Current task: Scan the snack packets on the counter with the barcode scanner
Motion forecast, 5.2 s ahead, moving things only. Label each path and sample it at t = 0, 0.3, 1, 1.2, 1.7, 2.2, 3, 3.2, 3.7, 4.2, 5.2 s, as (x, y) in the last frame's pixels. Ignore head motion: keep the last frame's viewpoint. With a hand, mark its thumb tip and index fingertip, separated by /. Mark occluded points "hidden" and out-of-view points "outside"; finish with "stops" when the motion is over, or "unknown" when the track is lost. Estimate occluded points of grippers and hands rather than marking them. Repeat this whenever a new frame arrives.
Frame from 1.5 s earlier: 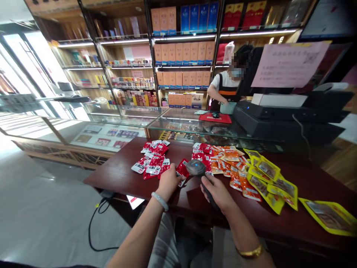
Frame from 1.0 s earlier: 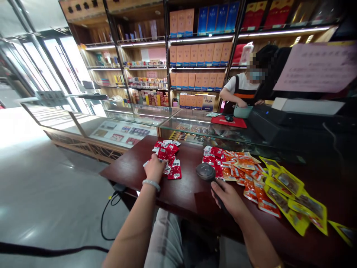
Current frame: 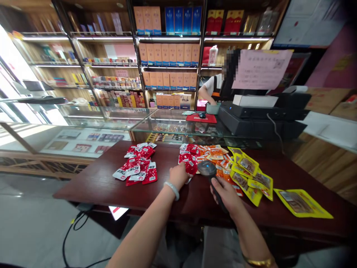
black handheld barcode scanner: (209, 172) (194, 171) (177, 173) (186, 168) (208, 170) (191, 172) (174, 174) (175, 174) (196, 169) (207, 174) (173, 172)
red snack packet: (191, 168) (181, 168) (119, 173) hidden hidden hidden hidden hidden hidden hidden hidden
red snack packet: hidden hidden hidden hidden (186, 158) (175, 163) (129, 161) hidden hidden hidden hidden
red snack packet: hidden hidden hidden hidden hidden hidden (181, 164) (181, 164) (181, 164) (188, 162) (131, 162)
left hand: (192, 175)/(185, 169) (183, 176)/(176, 171) (142, 161)/(134, 159) (159, 156)/(152, 153) (187, 160)/(178, 157) (172, 163)/(169, 163) (126, 161)/(126, 162) (122, 165)/(118, 166) (161, 160)/(157, 155) (190, 169)/(184, 161) (146, 165)/(137, 159)
right hand: (211, 177)/(213, 186) (197, 176)/(198, 185) (180, 178)/(180, 181) (188, 173)/(189, 178) (209, 175)/(211, 183) (193, 178)/(192, 181) (177, 179)/(178, 184) (177, 180)/(178, 183) (197, 172)/(199, 180) (209, 178)/(211, 187) (174, 178)/(175, 179)

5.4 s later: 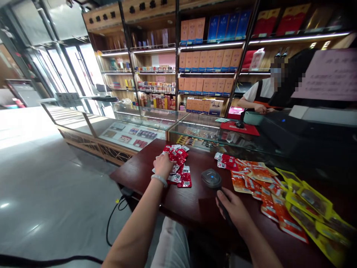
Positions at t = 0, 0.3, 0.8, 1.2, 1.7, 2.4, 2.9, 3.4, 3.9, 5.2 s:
black handheld barcode scanner: (214, 182) (221, 184) (239, 181) (247, 176) (220, 167) (221, 164) (244, 155) (250, 154) (241, 160) (199, 182)
red snack packet: hidden hidden (221, 155) (221, 155) (197, 158) (166, 150) hidden hidden hidden hidden
red snack packet: hidden hidden hidden hidden hidden hidden (227, 162) (230, 161) (220, 182) (166, 170)
red snack packet: hidden hidden hidden hidden hidden hidden hidden (243, 164) (229, 175) (219, 186)
left hand: (175, 161)/(169, 157) (185, 158)/(178, 152) (223, 158)/(214, 156) (219, 157)/(215, 155) (191, 158)/(186, 158) (171, 153)/(167, 149) (224, 163)/(217, 157) (228, 159)/(228, 158) (218, 174)/(216, 169) (172, 172)/(164, 165)
right hand: (217, 190)/(214, 190) (226, 192)/(221, 191) (245, 187)/(240, 195) (253, 180)/(247, 189) (224, 170)/(222, 180) (224, 169)/(224, 178) (250, 156)/(249, 166) (255, 155)/(251, 166) (247, 161)/(246, 173) (202, 189)/(201, 197)

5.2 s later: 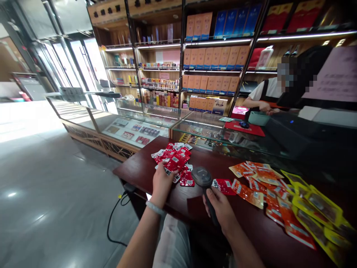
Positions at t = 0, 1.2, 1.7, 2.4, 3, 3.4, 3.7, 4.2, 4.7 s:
black handheld barcode scanner: (204, 181) (255, 194) (229, 192) (196, 181) (262, 195) (295, 206) (278, 177) (237, 157) (233, 161)
red snack packet: (169, 168) (155, 175) stops
red snack packet: (224, 186) (232, 188) (214, 180) (169, 166) hidden hidden hidden hidden hidden
orange snack packet: (249, 195) (249, 195) (249, 195) (249, 195) (249, 195) (255, 195) (238, 173) (216, 159) (215, 158)
left hand: (175, 170)/(167, 162) (223, 193)/(219, 178) (209, 190)/(205, 181) (173, 171)/(164, 161) (228, 185)/(224, 171) (247, 196)/(243, 182) (234, 178)/(226, 171) (214, 162)/(209, 159) (211, 162)/(207, 158)
right hand: (206, 188)/(205, 196) (259, 202)/(255, 210) (234, 201)/(233, 211) (199, 187)/(199, 194) (268, 204)/(262, 212) (304, 215)/(295, 225) (284, 186)/(278, 191) (240, 164)/(238, 171) (238, 167)/(236, 173)

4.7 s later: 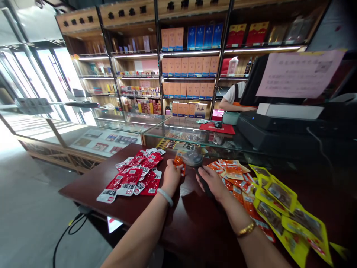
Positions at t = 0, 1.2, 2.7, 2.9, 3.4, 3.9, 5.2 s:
black handheld barcode scanner: (195, 162) (212, 156) (221, 157) (223, 156) (216, 159) (212, 161) (209, 166)
orange snack packet: (179, 161) (175, 170) (175, 170) (175, 170) hidden hidden hidden
orange snack packet: hidden (194, 160) (175, 162) (175, 162) (175, 162) (175, 162) hidden
orange snack packet: hidden hidden (222, 177) (223, 178) (195, 163) (192, 163) hidden
orange snack packet: hidden hidden hidden hidden (224, 194) (224, 194) (189, 159)
left hand: (180, 166)/(176, 162) (189, 164)/(186, 162) (225, 183)/(216, 173) (227, 188)/(218, 175) (195, 170)/(189, 164) (192, 167)/(186, 160) (185, 161)/(184, 159)
right hand: (198, 168)/(199, 175) (214, 160)/(215, 170) (227, 162)/(228, 171) (228, 161)/(229, 170) (220, 165)/(221, 172) (216, 167)/(217, 173) (215, 172)/(217, 179)

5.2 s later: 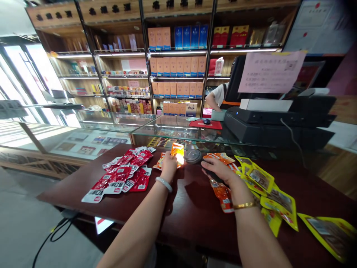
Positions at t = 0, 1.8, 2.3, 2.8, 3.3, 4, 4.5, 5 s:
black handheld barcode scanner: (195, 158) (195, 160) (210, 148) (210, 148) (200, 157) (208, 149) (206, 150) (205, 149)
orange snack packet: hidden hidden (214, 170) (206, 169) (182, 155) hidden hidden hidden
left hand: (174, 157)/(174, 155) (173, 156)/(173, 156) (192, 160)/(189, 155) (195, 158)/(194, 160) (172, 149)/(172, 152) (206, 167)/(205, 163) unknown
right hand: (201, 163)/(204, 170) (201, 165)/(205, 172) (215, 152)/(217, 161) (215, 152)/(216, 160) (204, 161)/(207, 168) (212, 154)/(215, 162) stops

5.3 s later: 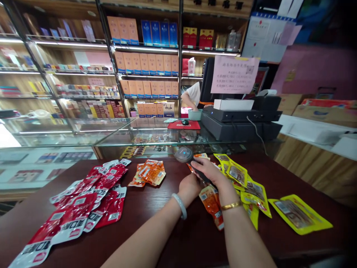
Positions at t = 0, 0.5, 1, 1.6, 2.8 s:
black handheld barcode scanner: (186, 157) (188, 156) (182, 164) (193, 153) (192, 154)
orange snack packet: (200, 177) (179, 173) (170, 171) (152, 166) hidden
left hand: (206, 185)/(201, 182) (171, 164)/(172, 164) (163, 163)/(165, 162) (145, 156)/(141, 152) (169, 166)/(166, 167)
right hand: (191, 162)/(194, 168) (192, 162)/(195, 167) (187, 169)/(190, 175) (198, 159)/(198, 164) (198, 160)/(199, 167)

